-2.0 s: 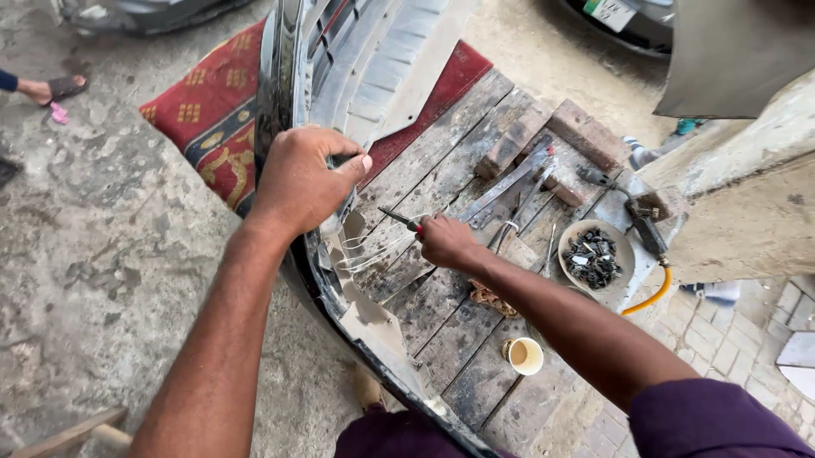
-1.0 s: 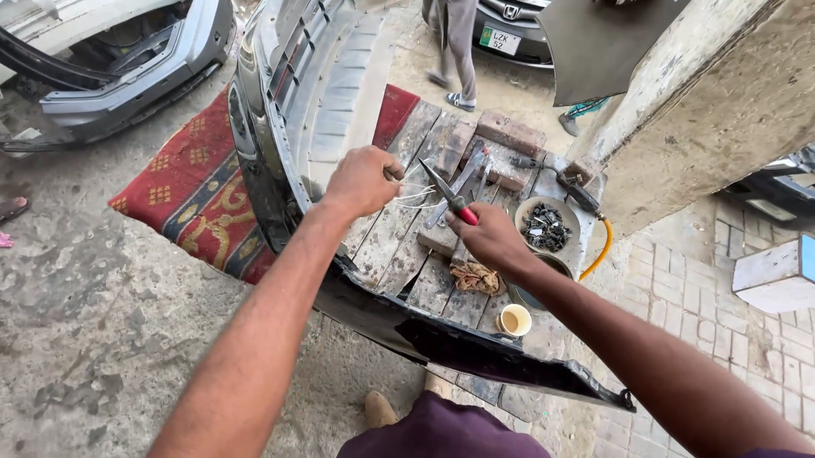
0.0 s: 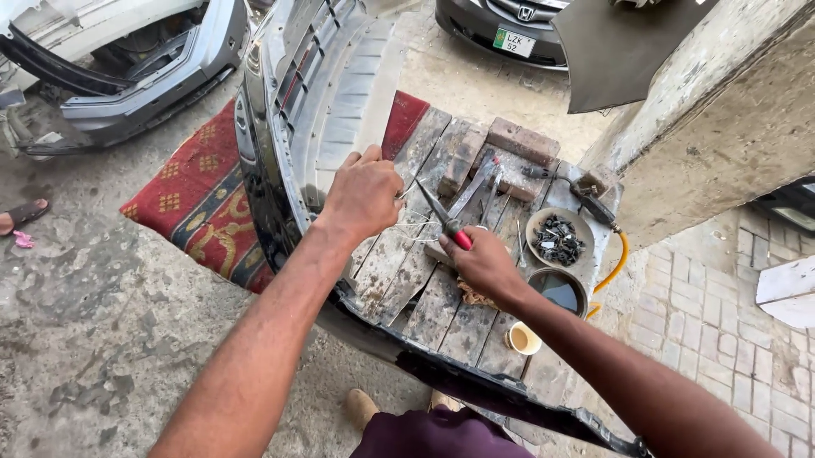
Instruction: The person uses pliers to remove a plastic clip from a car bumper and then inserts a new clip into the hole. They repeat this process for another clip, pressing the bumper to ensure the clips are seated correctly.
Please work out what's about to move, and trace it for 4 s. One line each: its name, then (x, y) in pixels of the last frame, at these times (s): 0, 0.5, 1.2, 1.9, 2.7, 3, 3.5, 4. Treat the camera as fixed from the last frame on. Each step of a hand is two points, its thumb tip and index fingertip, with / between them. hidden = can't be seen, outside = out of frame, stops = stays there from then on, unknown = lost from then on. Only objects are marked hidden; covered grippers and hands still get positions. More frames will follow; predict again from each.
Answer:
bundle of thin white wire: (410, 226) (417, 239) (416, 223) (424, 244) (409, 250) hidden hidden hidden

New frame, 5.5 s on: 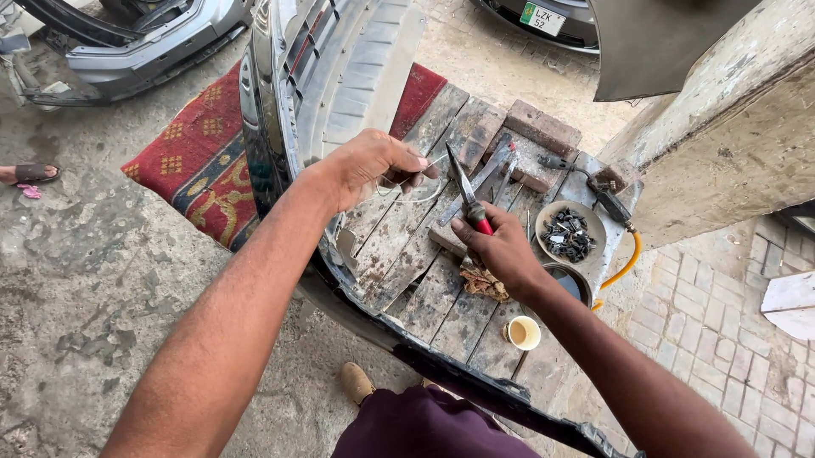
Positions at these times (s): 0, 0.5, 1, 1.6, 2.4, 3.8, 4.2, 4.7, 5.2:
red-handled needle-nose pliers: (474, 210) (470, 206) (480, 196) (483, 205) (478, 197) (458, 188) (458, 189) (459, 191) (468, 205)
bundle of thin white wire: (418, 182) (370, 118) (369, 132) (381, 126) (392, 92) (390, 209) (386, 218) (385, 217) (401, 141)
left hand: (429, 166)/(430, 173) (427, 157)/(426, 173) (429, 151)/(433, 158) (435, 158)/(438, 159) (436, 151)/(443, 152) (429, 165)/(437, 178) (430, 172)/(436, 178) (433, 174)/(436, 180) (428, 167)/(434, 169)
right hand: (453, 224)/(462, 232) (456, 217)/(459, 233) (465, 206)/(463, 211) (467, 205)/(461, 226) (456, 206)/(483, 182) (438, 200)/(446, 177) (441, 200)/(445, 182) (439, 201)/(445, 194) (451, 202)/(451, 221)

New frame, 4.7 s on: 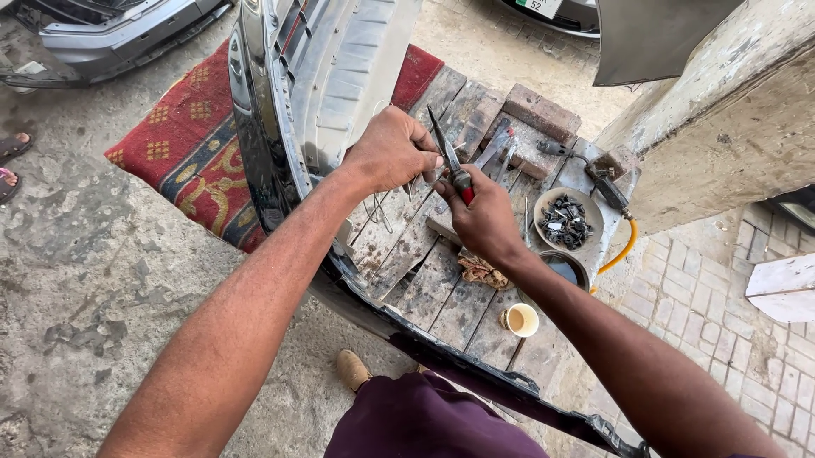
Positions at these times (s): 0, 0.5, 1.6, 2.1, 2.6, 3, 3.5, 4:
red-handled needle-nose pliers: (460, 179) (470, 194) (471, 181) (483, 175) (476, 180) (477, 187) (481, 171) (476, 171)
bundle of thin white wire: (385, 206) (400, 127) (461, 135) (444, 108) (448, 116) (477, 116) (446, 94) (452, 103)
left hand: (433, 161)/(437, 168) (428, 154)/(435, 156) (448, 133)/(448, 127) (432, 126)/(430, 134) (436, 124)/(434, 131) (447, 118)/(448, 130) (437, 122)/(432, 126) (437, 122)/(433, 129)
right hand: (440, 190)/(445, 182) (452, 191)/(452, 211) (482, 163)/(433, 185) (464, 192)/(480, 156) (457, 194)/(462, 176) (499, 171)/(450, 198) (463, 182)/(486, 145) (449, 184)/(464, 167)

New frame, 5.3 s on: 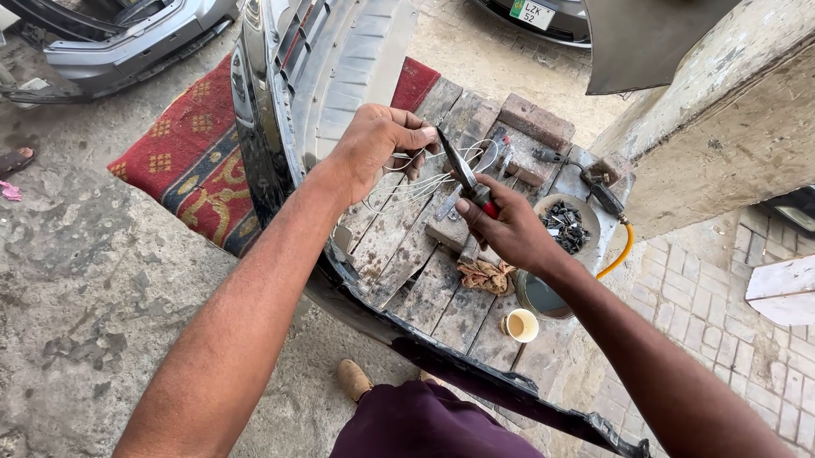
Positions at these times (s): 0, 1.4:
red-handled needle-nose pliers: (475, 191) (540, 165)
bundle of thin white wire: (439, 172) (407, 267)
left hand: (438, 133)/(433, 136) (361, 155)/(353, 158)
right hand: (464, 208)/(459, 184) (546, 177)/(547, 179)

